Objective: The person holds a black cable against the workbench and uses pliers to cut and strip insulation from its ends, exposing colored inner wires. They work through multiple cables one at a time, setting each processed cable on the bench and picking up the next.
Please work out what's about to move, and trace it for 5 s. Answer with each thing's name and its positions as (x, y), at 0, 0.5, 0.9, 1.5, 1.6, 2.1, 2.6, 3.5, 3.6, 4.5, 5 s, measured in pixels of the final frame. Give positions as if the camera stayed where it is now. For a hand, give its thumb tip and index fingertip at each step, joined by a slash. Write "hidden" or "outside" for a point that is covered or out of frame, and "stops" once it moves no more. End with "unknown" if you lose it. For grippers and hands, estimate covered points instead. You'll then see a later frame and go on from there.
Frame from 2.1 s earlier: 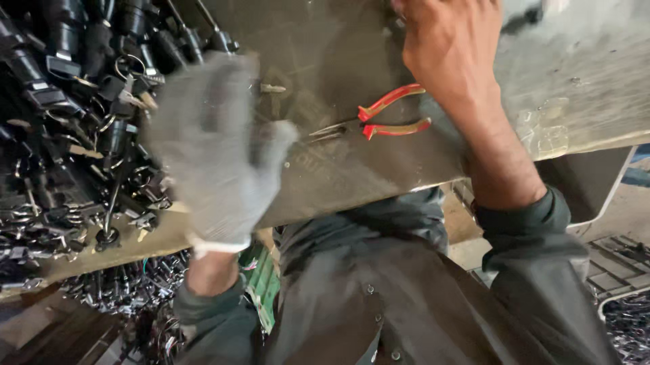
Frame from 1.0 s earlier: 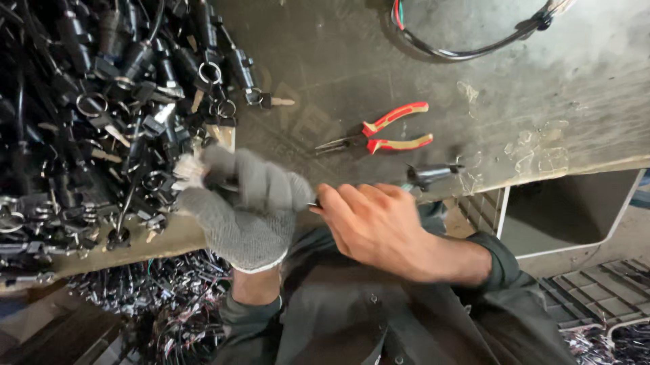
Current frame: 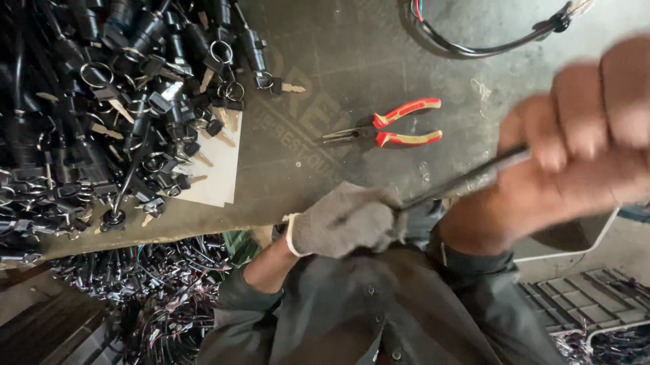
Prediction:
red and yellow needle-nose pliers: (387, 129) (387, 129) (387, 129) (387, 129) (387, 129) (387, 129) (387, 129) (385, 162) (377, 162) (379, 172) (373, 177)
black cable with ignition switch: (467, 177) (224, 164) (188, 156) (259, 84) (281, 73) (240, 115) (308, 76) (423, 100) (452, 109) (418, 93) (409, 85)
left hand: (389, 220)/(397, 220) (341, 163)/(332, 147) (355, 185)/(334, 163) (342, 179)/(328, 137) (342, 192)/(323, 146) (362, 195)/(370, 159) (361, 183)/(366, 177) (337, 195)/(348, 155) (335, 200)/(340, 154) (357, 189)/(333, 154) (352, 192)/(328, 145)
right hand: outside (352, 182)/(351, 143) (366, 175)/(362, 150) (363, 178)/(362, 144) (371, 169)/(362, 143) (363, 182)/(348, 167) (363, 197)/(346, 158) (368, 178)/(367, 150) (368, 167)/(367, 143) (368, 168)/(383, 152) (363, 179)/(374, 160)

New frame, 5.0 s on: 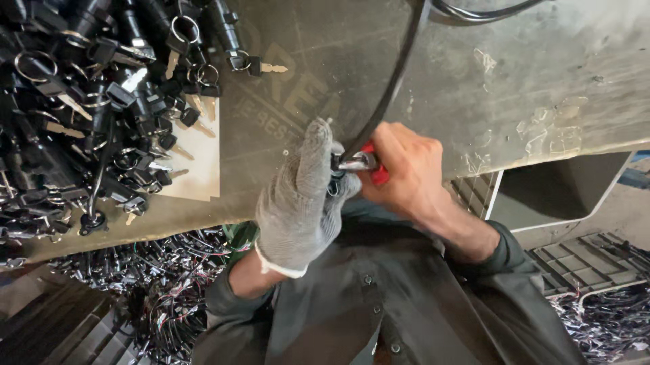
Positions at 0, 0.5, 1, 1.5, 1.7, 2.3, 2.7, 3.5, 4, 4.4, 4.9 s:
red and yellow needle-nose pliers: (368, 162) (376, 164) (368, 98) stops
black cable with ignition switch: (404, 59) (463, 97) hidden hidden hidden hidden hidden hidden hidden hidden hidden
black cable with ignition switch: (475, 16) (475, 16) (471, 4) (397, 99) (397, 106) (300, 217) (312, 169) (474, 184) (254, 149) (231, 138) (253, 124)
left hand: (346, 178)/(317, 131) (352, 213)/(349, 149) (179, 111)/(103, 60) (380, 187)/(395, 173) (336, 174)/(354, 162) (207, 176)/(253, 160) (305, 168)/(313, 145) (385, 223)/(395, 204) (336, 153)/(323, 128) (357, 170)/(343, 144) (352, 162)/(329, 122)
right hand: (358, 162)/(369, 142) (346, 163)/(366, 143) (417, 10)/outside (417, 136)/(441, 99) (403, 132)/(368, 135) (323, 203)/(316, 186) (336, 193)/(352, 156) outside (369, 151)/(355, 121) (359, 171)/(354, 129) (367, 157)/(358, 150)

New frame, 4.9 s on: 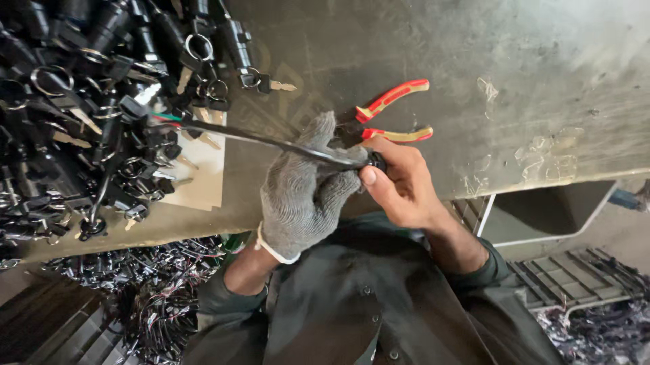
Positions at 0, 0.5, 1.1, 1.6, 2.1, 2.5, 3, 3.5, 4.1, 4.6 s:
red and yellow needle-nose pliers: (372, 121) (372, 121) (372, 121) (401, 107) (381, 174) (378, 170) (370, 159) (382, 179) (381, 177) (367, 150)
black cable with ignition switch: (259, 140) (274, 145) (303, 64) (322, 72) (415, 86) (413, 95) (362, 80) (360, 83) (401, 103) (359, 61)
left hand: (353, 179)/(333, 140) (362, 212)/(371, 173) (351, 163)/(358, 125) (349, 182)/(356, 162) (338, 195)/(339, 145) (329, 202)/(328, 148) (356, 204)/(329, 142) (350, 188)/(325, 165) (359, 226)/(359, 155) (342, 176)/(312, 133)
right hand: (368, 173)/(359, 164) (364, 196)/(334, 172) (361, 184)/(375, 131) (394, 132)/(401, 99) (355, 155)/(366, 132) (348, 167)/(374, 142) (372, 158)/(369, 135) (366, 175)/(392, 165) (334, 160)/(368, 152) (361, 149)/(369, 131)

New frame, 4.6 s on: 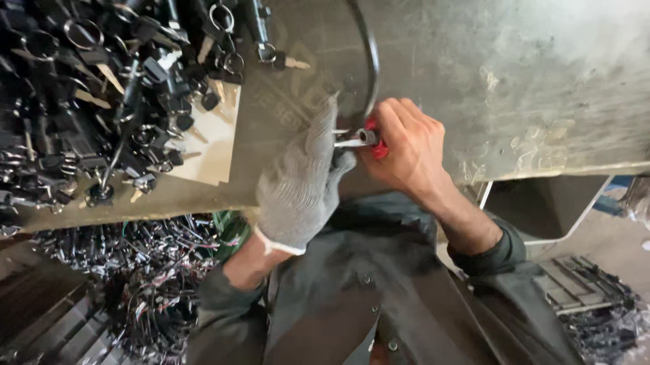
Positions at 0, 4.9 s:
red and yellow needle-nose pliers: (370, 138) (402, 91)
left hand: (346, 159)/(321, 112) (341, 100)/(333, 33)

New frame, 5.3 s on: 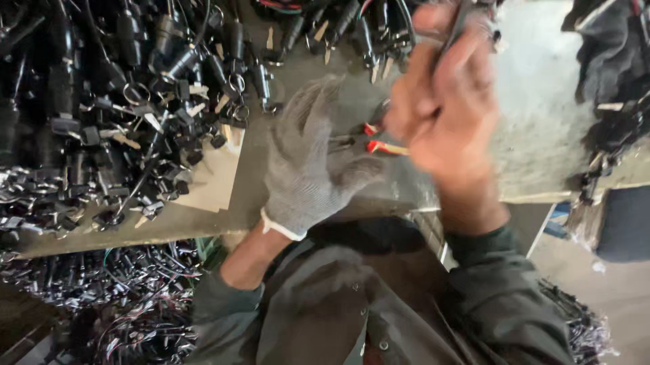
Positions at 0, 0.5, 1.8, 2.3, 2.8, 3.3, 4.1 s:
black cable with ignition switch: (447, 46) (307, 280) (425, 212) (231, 149) (236, 148) (295, 117) (313, 122)
left hand: (372, 160)/(344, 101) (332, 188)/(341, 181) (352, 234)/(360, 234) (328, 197)/(323, 181) (332, 202)/(317, 178) (331, 196)/(319, 172) (339, 209)/(340, 203)
right hand: (489, 24)/(448, 8) (343, 267)/(320, 260) (541, 160)/(474, 156) (349, 202)/(341, 180) (341, 200)/(343, 176) (342, 191)/(332, 180) (338, 216)/(324, 185)

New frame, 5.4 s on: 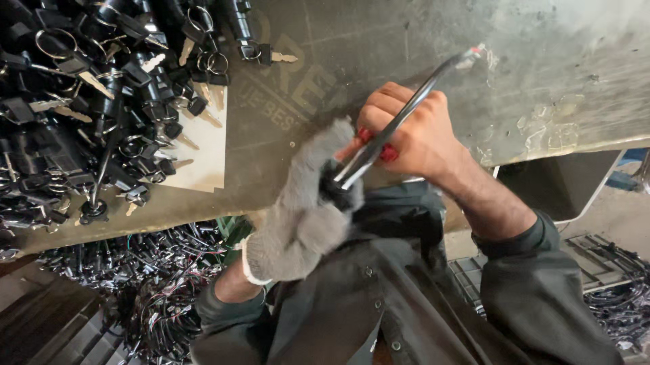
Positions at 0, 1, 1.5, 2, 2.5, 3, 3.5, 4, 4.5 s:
red and yellow needle-nose pliers: (372, 150) (365, 158) (365, 156) (380, 92) stops
black cable with ignition switch: (411, 104) (400, 71) (431, 118) hidden hidden hidden hidden hidden hidden
black cable with ignition switch: hidden hidden hidden hidden hidden (437, 82) (330, 188) (475, 235) (283, 56)
left hand: (344, 194)/(336, 127) (342, 192)/(320, 133) (350, 194)/(341, 136) (140, 136)/outside (284, 129)/(215, 76) (337, 165)/(346, 150) (287, 184)/(296, 155) (433, 251)/(439, 235) (317, 144)/(328, 121)
right hand: (353, 139)/(373, 127) (341, 151)/(364, 138) (342, 158)/(361, 132) unknown

